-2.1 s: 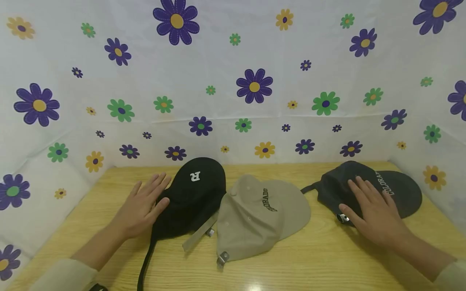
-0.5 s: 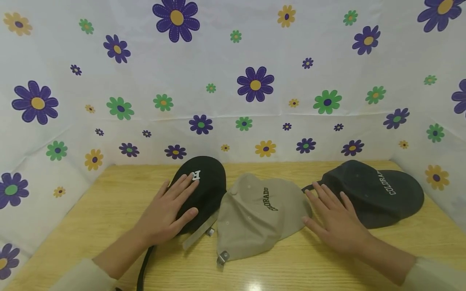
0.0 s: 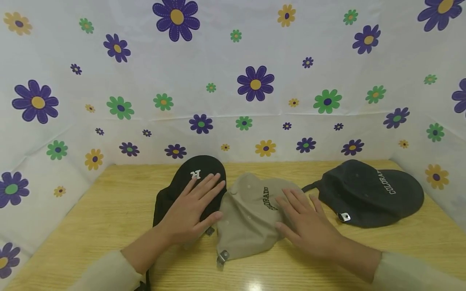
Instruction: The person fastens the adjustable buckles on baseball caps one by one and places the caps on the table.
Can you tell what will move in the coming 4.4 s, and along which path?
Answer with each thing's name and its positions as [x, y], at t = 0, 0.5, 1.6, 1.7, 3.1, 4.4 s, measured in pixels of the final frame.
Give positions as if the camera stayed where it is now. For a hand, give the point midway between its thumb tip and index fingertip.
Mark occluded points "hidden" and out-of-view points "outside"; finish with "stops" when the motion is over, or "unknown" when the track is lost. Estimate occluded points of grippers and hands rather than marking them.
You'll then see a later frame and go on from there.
black baseball cap with white R: [185, 186] [185, 186] [178, 194] [176, 194] [168, 198] [168, 198]
beige Colorado baseball cap: [257, 213] [257, 213] [267, 217] [266, 217] [263, 210] [264, 211]
left hand: [217, 194] [236, 196] [212, 209] [210, 210] [224, 237] [256, 250]
right hand: [266, 206] [251, 214] [267, 221] [267, 222] [274, 208] [270, 257]

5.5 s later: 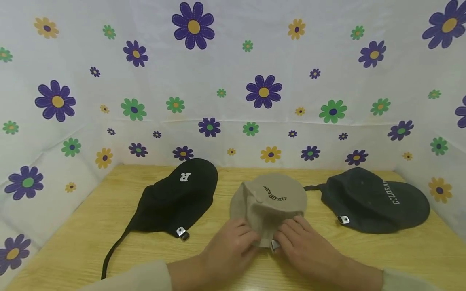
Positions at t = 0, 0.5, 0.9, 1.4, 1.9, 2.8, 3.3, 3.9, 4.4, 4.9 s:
beige Colorado baseball cap: [268, 207] [268, 201] stops
left hand: [252, 240] [250, 233] [248, 228] [248, 226] [250, 228] [251, 227] [251, 227] [252, 227] [253, 228] [247, 228]
right hand: [265, 237] [263, 230] [261, 228] stops

